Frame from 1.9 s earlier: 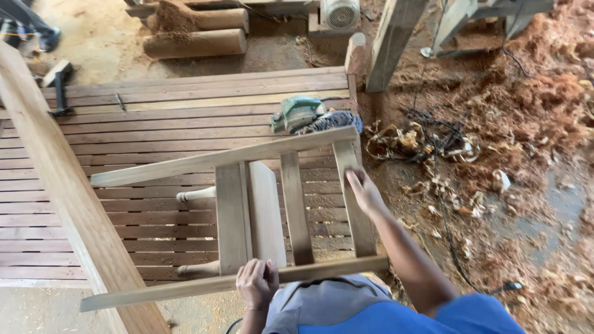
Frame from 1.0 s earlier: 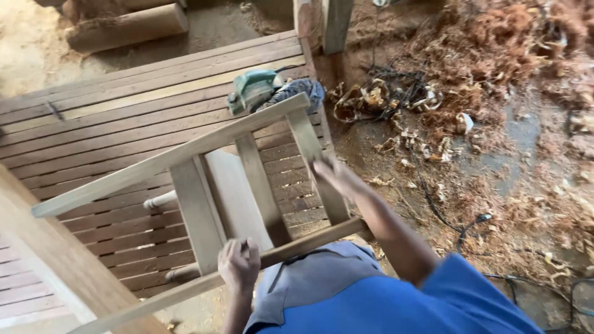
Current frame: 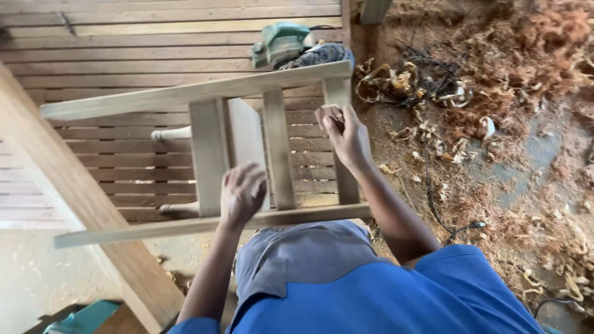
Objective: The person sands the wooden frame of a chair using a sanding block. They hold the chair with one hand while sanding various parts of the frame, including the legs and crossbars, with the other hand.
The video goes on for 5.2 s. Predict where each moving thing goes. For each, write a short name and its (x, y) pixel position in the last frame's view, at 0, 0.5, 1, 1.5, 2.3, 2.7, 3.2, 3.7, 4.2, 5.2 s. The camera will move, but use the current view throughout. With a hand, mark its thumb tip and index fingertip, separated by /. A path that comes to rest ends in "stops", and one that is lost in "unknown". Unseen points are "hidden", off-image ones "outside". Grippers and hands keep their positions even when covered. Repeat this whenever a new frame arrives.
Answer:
wooden chair: (227, 156) (214, 150) (205, 148) (209, 149) (211, 147) (210, 148) (208, 150) (207, 149) (208, 150) (212, 151)
small brown sanding block: (332, 114) (276, 147) (278, 108) (273, 94) (274, 106) (273, 89) (274, 105) (274, 97) (273, 94) (279, 109)
left hand: (265, 180)/(266, 171) (226, 145)/(195, 121) (219, 145)/(186, 121) (221, 146)/(188, 120) (220, 144)/(200, 123) (215, 143)/(198, 122) stops
right hand: (322, 116)/(331, 116) (265, 149)/(287, 135) (261, 102)/(285, 109) (253, 94)/(272, 107) (258, 97)/(273, 121) (263, 90)/(278, 108) (264, 104)/(274, 116) (265, 97)/(275, 110) (268, 95)/(278, 111) (271, 106)/(281, 116)

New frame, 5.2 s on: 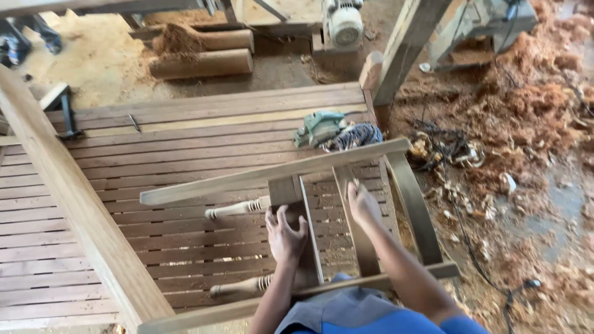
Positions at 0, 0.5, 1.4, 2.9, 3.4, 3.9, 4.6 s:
small brown sanding block: (353, 186) (346, 175) (348, 176) (352, 194) (349, 178) (351, 178) (356, 203)
right hand: (348, 185)/(352, 192) (343, 175)/(351, 188) (340, 179)/(349, 187) (344, 193)/(351, 201) (342, 179)/(349, 186) (347, 176)/(352, 187) (347, 203)/(350, 206)

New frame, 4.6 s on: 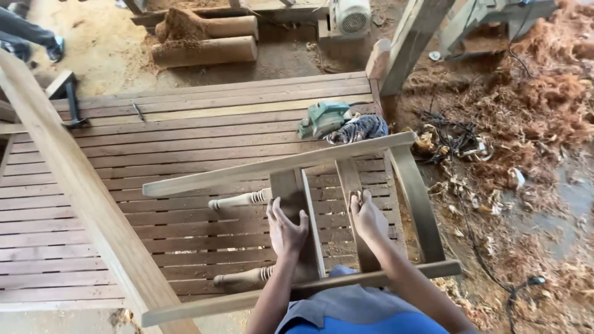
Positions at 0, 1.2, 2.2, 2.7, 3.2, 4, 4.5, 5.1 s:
wooden chair: (301, 225) (299, 226) (293, 233) (290, 233) (286, 233) hidden hidden (301, 226)
small brown sanding block: (358, 197) (351, 178) (355, 189) (362, 213) (360, 198) (350, 163) (356, 176) (351, 169)
left hand: (301, 215)/(278, 199) (300, 214)/(282, 200) (348, 215)/(345, 208) unknown
right hand: (349, 197)/(352, 200) (345, 179)/(353, 187) (350, 188)/(355, 186) (354, 189)/(359, 181) (359, 195)/(363, 201) (347, 160)/(359, 173) (353, 174)/(360, 182) (349, 168)/(352, 183)

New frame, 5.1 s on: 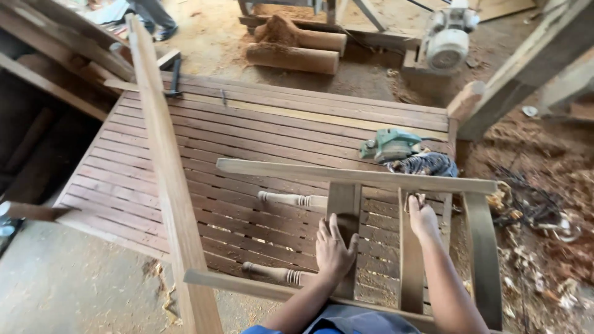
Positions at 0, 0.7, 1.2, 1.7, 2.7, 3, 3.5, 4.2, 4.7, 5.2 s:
small brown sanding block: (414, 199) (412, 233) (412, 230) (413, 229) (414, 241) (415, 195) (420, 201) (480, 299) (459, 293) (455, 287)
left hand: (355, 234)/(331, 215) (341, 223)/(322, 218) (342, 222)/(322, 217) (344, 223)/(323, 217) (343, 222)/(322, 217) (342, 221)/(322, 217) (340, 221)/(321, 215) (431, 228)/(421, 197) (412, 298)/(425, 258) (386, 210)/(379, 205)
right hand: (413, 199)/(411, 214) (411, 226)/(408, 232) (411, 224)/(413, 230) (412, 224)/(414, 234) (413, 238)/(408, 240) (412, 196)/(405, 210) (415, 199)/(414, 207) (469, 297)/(466, 293) (447, 286)/(451, 280) (447, 288)/(451, 276)

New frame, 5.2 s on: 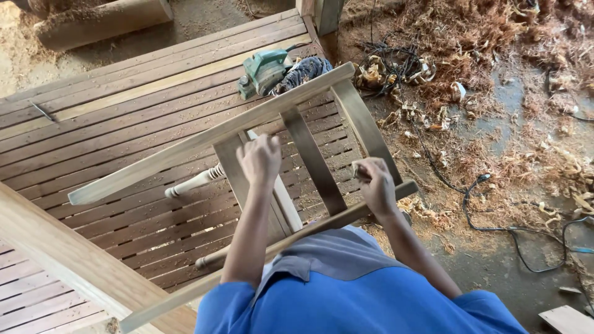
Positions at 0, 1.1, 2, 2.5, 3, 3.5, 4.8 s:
wooden chair: (262, 186) (257, 182) (257, 186) (258, 185) (259, 186) (258, 184) (245, 193)
small brown sanding block: (360, 171) (283, 116) (286, 121) (285, 118) (284, 119) (288, 117) (234, 142)
left hand: (278, 139)/(270, 139) (252, 168)/(225, 161) (251, 166)/(225, 160) (251, 166)/(225, 160) (251, 165)/(225, 161) (251, 168)/(225, 163) (210, 270)/(213, 267)
right hand: (355, 175)/(353, 165) (286, 125)/(282, 125) (290, 130)/(283, 127) (288, 130)/(285, 126) (292, 122)/(287, 121) (288, 124)/(285, 121) (239, 149)/(234, 141)

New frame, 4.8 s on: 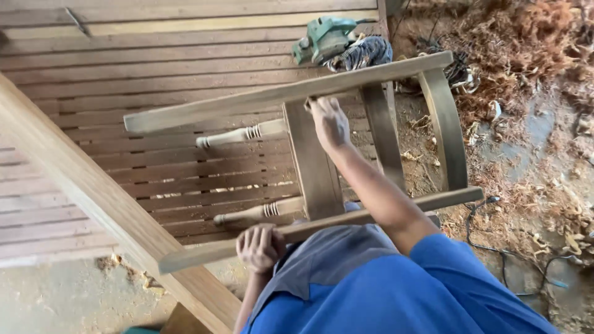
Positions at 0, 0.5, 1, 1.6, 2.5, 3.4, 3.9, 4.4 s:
small brown sanding block: (312, 103) (313, 131) (309, 124) (302, 120) (322, 153) (315, 135) (306, 118) (317, 136)
left hand: (275, 229)/(276, 227) (273, 229)/(273, 233) (271, 228)/(273, 232) (271, 229)/(274, 231) (272, 232)/(277, 232) (270, 223)/(273, 231) (324, 138)/(319, 115) (319, 162)/(324, 135)
right hand: (314, 112)/(312, 102) (315, 125)/(309, 133) (312, 132)/(305, 124) (291, 145)/(290, 119) (305, 176)/(304, 144) (300, 166)/(299, 134) (364, 132)/(369, 111) (370, 122)/(376, 105)

